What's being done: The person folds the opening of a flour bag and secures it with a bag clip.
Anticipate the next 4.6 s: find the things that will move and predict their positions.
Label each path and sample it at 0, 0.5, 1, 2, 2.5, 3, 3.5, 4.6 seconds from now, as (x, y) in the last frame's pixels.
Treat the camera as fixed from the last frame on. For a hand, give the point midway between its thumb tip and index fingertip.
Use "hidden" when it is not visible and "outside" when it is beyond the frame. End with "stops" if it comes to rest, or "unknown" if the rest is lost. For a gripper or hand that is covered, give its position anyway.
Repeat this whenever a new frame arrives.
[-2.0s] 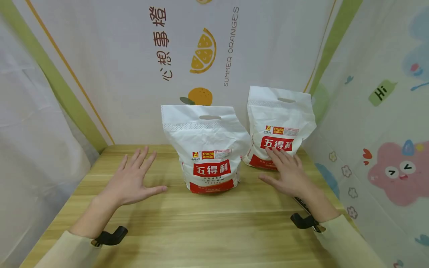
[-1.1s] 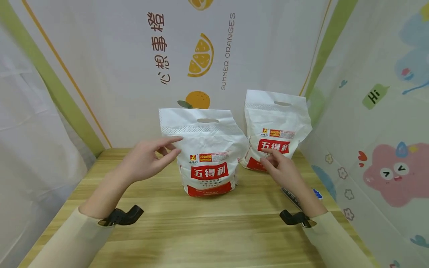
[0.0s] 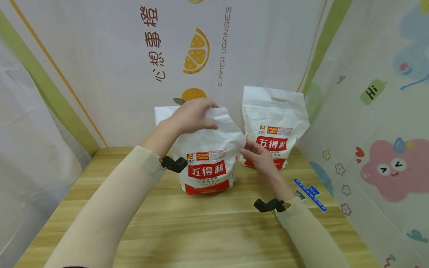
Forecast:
left hand: (214, 119) (210, 122) (208, 122) (206, 134) (206, 130) (210, 134) stops
right hand: (238, 145) (236, 146) (236, 148) (231, 148) (229, 148) (224, 144) (222, 144) (219, 141)

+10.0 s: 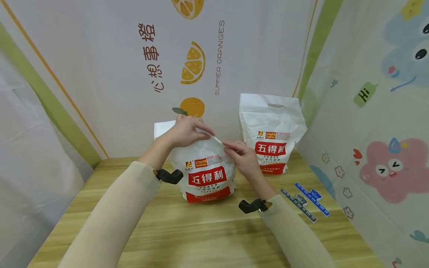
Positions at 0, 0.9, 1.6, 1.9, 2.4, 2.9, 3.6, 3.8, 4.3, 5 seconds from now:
right hand: (221, 146) (230, 153) (233, 155) (233, 155) (236, 155) (268, 161) (294, 193) (296, 196) (296, 199) (291, 197)

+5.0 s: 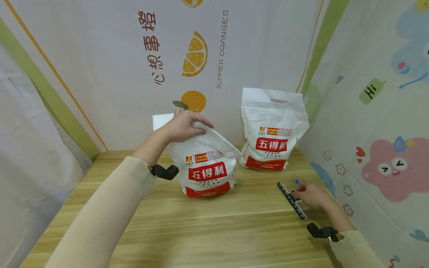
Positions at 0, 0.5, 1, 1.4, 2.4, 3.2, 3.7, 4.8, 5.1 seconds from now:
dark gray bag clip: (292, 200) (287, 180) (289, 166) (297, 159) (301, 150) (297, 138) (283, 129) (238, 130) (233, 135)
right hand: (292, 194) (290, 180) (294, 164) (296, 162) (304, 152) (301, 138) (287, 126) (241, 128) (236, 131)

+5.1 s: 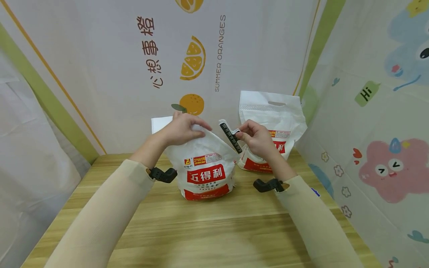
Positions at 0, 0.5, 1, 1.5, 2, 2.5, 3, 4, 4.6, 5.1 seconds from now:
dark gray bag clip: (231, 137) (224, 143) (222, 145) (220, 145) (222, 145) stops
left hand: (204, 132) (202, 129) (202, 129) (204, 128) (204, 129) (206, 130) (207, 130) (192, 121) unknown
right hand: (234, 134) (226, 139) (222, 140) (221, 142) (225, 142) (235, 161) stops

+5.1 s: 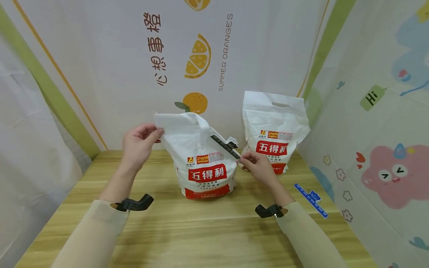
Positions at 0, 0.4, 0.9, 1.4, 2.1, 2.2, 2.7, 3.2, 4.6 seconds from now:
white flour bag with red label: (202, 157) (202, 157) (202, 157) (202, 157) (202, 157) (202, 157) (202, 157) (201, 157) (174, 150)
left hand: (160, 130) (163, 142) (168, 152) (175, 158) (191, 166) (191, 167) (191, 167) (191, 167) (163, 162)
right hand: (237, 160) (236, 160) (236, 160) (233, 160) (218, 168) (218, 168) (218, 168) (217, 168) (191, 160)

